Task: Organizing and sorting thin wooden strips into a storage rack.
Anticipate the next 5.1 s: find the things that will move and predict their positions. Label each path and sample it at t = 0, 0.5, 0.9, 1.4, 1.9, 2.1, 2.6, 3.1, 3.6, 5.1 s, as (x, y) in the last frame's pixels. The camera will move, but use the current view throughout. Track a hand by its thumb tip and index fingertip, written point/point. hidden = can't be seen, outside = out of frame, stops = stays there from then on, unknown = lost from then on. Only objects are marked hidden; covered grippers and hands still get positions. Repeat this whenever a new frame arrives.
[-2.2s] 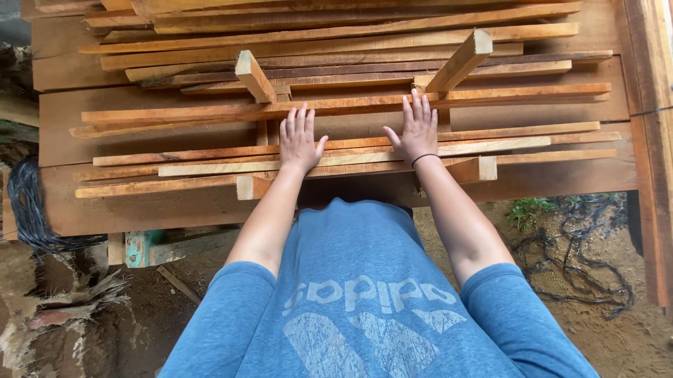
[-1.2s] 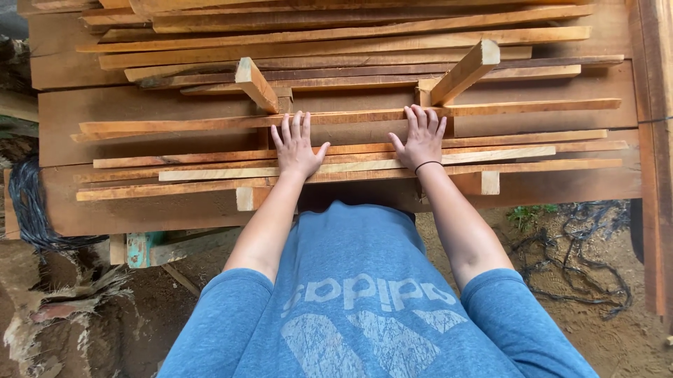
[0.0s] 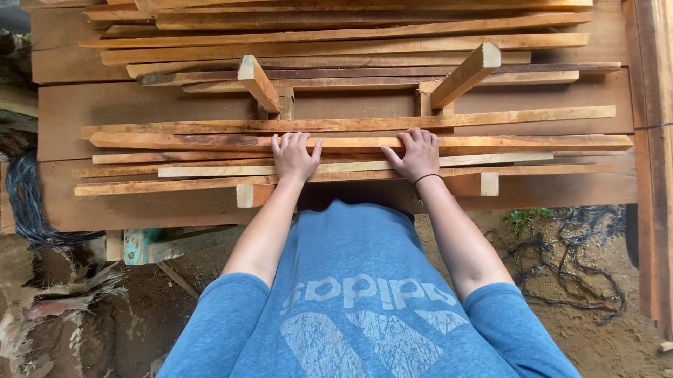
long orange wooden strip: (357, 142) (351, 153) (352, 156) (356, 155) (356, 152) (351, 154) stops
long golden mottled wooden strip: (349, 124) (349, 124) (349, 124) (349, 124) (349, 124) (349, 124) (349, 124) (351, 135) (362, 142) (347, 147)
left hand: (320, 142)/(309, 136) (314, 151)/(311, 148) (314, 154)/(309, 153) (323, 155)/(311, 152) (322, 147)/(313, 149) (326, 152)/(316, 148) (323, 140)/(315, 152) (339, 146)/(311, 111) (330, 144)/(313, 141) (326, 142)/(315, 141)
right hand: (384, 149)/(398, 136) (386, 158)/(397, 144) (378, 168)/(390, 150) (366, 156)/(386, 150) (369, 161)/(384, 145) (369, 162)/(382, 148) (370, 156)/(380, 151) (372, 136)/(393, 131) (374, 139)/(389, 138) (376, 142)/(383, 129)

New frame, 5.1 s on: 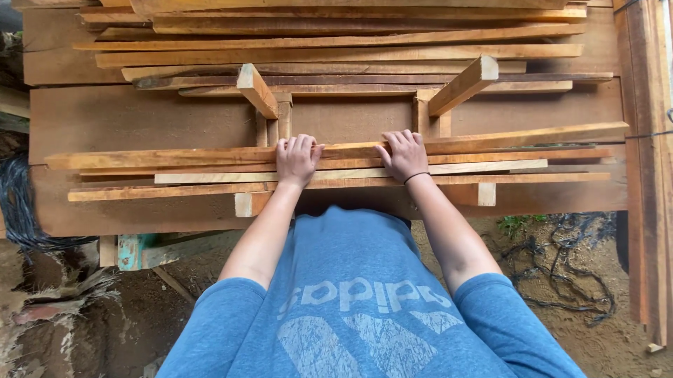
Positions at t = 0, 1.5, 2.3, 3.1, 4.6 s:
long orange wooden strip: (347, 163) (342, 165) (328, 144) hidden hidden
long golden mottled wooden strip: (345, 151) (337, 156) (325, 139) hidden hidden
short pale wooden strip: (352, 173) (349, 174) (340, 152) hidden hidden
long tan wooden strip: (342, 184) (335, 184) (325, 162) (327, 129) (349, 122)
long speckled orange wooden strip: hidden hidden (325, 176) (321, 143) (330, 134)
left hand: (324, 146)/(313, 145) (320, 161)/(318, 173) (305, 138)/(319, 174) (295, 141)/(315, 149) (318, 148)/(316, 124)
right hand: (374, 147)/(382, 134) (365, 193)/(357, 147) (362, 181)/(354, 133) (368, 154)/(366, 121) (379, 144)/(375, 124)

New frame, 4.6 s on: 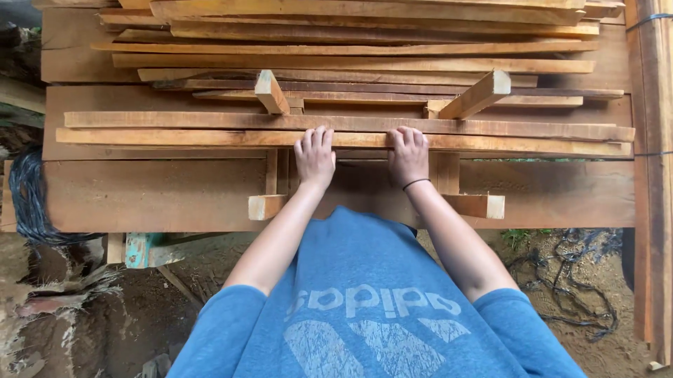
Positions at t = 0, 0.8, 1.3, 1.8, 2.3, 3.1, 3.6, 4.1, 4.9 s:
long speckled orange wooden strip: (345, 140) (366, 193) (353, 195) stops
short pointed wooden strip: hidden (362, 147) (362, 147) (359, 148) (364, 174) (363, 196) (365, 187) stops
long brownish wooden strip: hidden hidden hidden hidden (367, 152) (367, 152) (367, 152) (366, 151) (370, 195)
left hand: (332, 153)/(332, 129) (333, 202)/(336, 188) (334, 202)/(330, 195) (333, 163)/(337, 142) (336, 185)/(336, 163) (333, 204)/(334, 198) (349, 196)/(333, 185) (335, 168)/(333, 146) (330, 204)/(337, 190)
right hand: (392, 151)/(389, 131) (402, 203)/(399, 186) (377, 216)/(378, 188) (398, 165)/(404, 142) (409, 188)/(412, 161) (398, 205)/(400, 198) (382, 202)/(393, 183) (398, 168)/(406, 147) (411, 204)/(405, 188)

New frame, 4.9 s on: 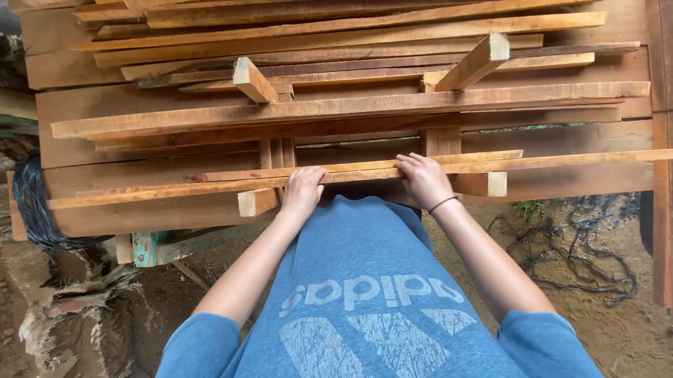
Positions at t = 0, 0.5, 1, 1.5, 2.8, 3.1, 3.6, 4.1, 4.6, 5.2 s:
reddish wooden strip with dark knot: hidden hidden hidden (356, 127) (359, 148) (363, 175) (360, 179) (358, 146) stops
long brownish wooden strip: (360, 175) (354, 172) (356, 157) stops
left hand: (320, 187)/(326, 172) (318, 183)/(322, 171) (328, 156)/(320, 152) (329, 146)/(319, 130) (329, 155)/(323, 143) (331, 188)/(325, 175) (322, 189)/(322, 175) (324, 153)/(325, 138) (330, 143)/(317, 146) (332, 123)/(320, 94)
right hand: (404, 181)/(397, 165) (399, 180)/(394, 165) (383, 158)/(396, 148) (387, 144)/(402, 126) (392, 151)/(398, 136) (404, 180)/(408, 162) (398, 184)/(396, 168) (404, 153)/(402, 136) (382, 148)/(399, 140) (382, 124)/(397, 85)

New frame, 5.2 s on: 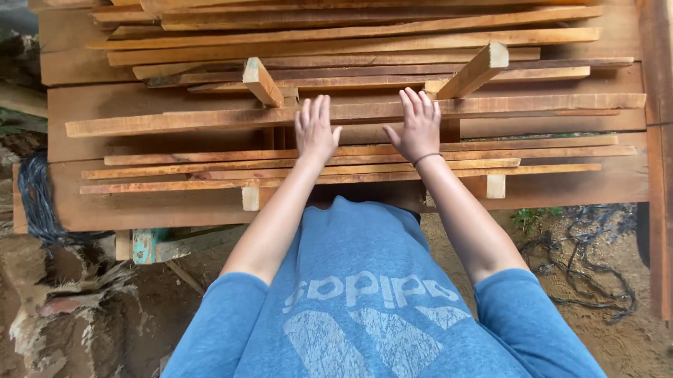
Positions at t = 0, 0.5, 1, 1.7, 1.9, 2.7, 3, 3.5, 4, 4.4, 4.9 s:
short pale wooden strip: hidden (362, 109) (362, 109) (361, 106) (362, 121) (364, 178) (362, 165) (360, 168) (361, 170) (361, 170) (357, 166)
long tan wooden strip: (356, 110) (364, 164) (364, 173) stops
left hand: (337, 127)/(327, 98) (326, 180)/(327, 163) (323, 189)/(327, 174) (333, 124)/(323, 91) (320, 132)/(319, 118) (319, 191)/(319, 180) (322, 177)/(322, 163) (334, 189)/(321, 162) (332, 174)/(328, 166) (336, 174)/(332, 165) (336, 184)/(330, 161)
right hand: (386, 129)/(401, 92) (409, 176)/(408, 156) (401, 184)/(397, 171) (399, 123)/(409, 91) (406, 130)/(411, 109) (410, 186)/(408, 174) (406, 172)/(405, 159) (393, 188)/(399, 153) (400, 165)/(401, 159) (405, 161)/(407, 160) (395, 169)/(408, 158)

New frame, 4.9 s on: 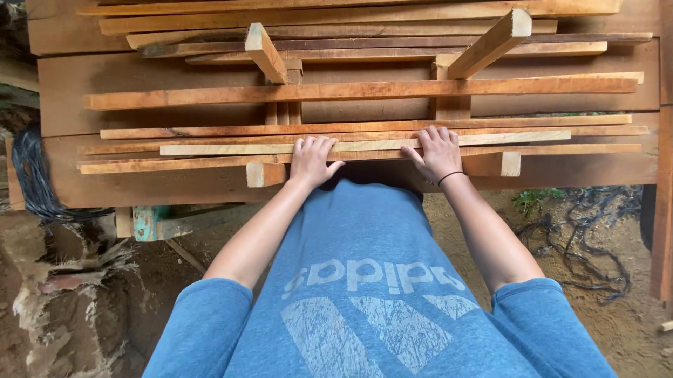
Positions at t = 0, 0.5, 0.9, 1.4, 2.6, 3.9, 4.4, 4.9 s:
long orange wooden strip: (361, 91) (368, 82) (365, 85) (372, 147) (363, 139) (371, 139) stops
left hand: (341, 165)/(335, 141) (342, 106)/(330, 68) (332, 110)/(333, 100) (341, 162)/(341, 148) (343, 147)/(334, 133) (347, 148)/(337, 136) (348, 155)/(339, 138) (347, 141)/(344, 136)
right hand: (403, 149)/(416, 137) (397, 99)/(414, 66) (401, 106)/(404, 94) (426, 156)/(423, 137) (402, 151)/(410, 129) (370, 151)/(381, 130) (387, 142)/(393, 124) (384, 141)/(387, 130)

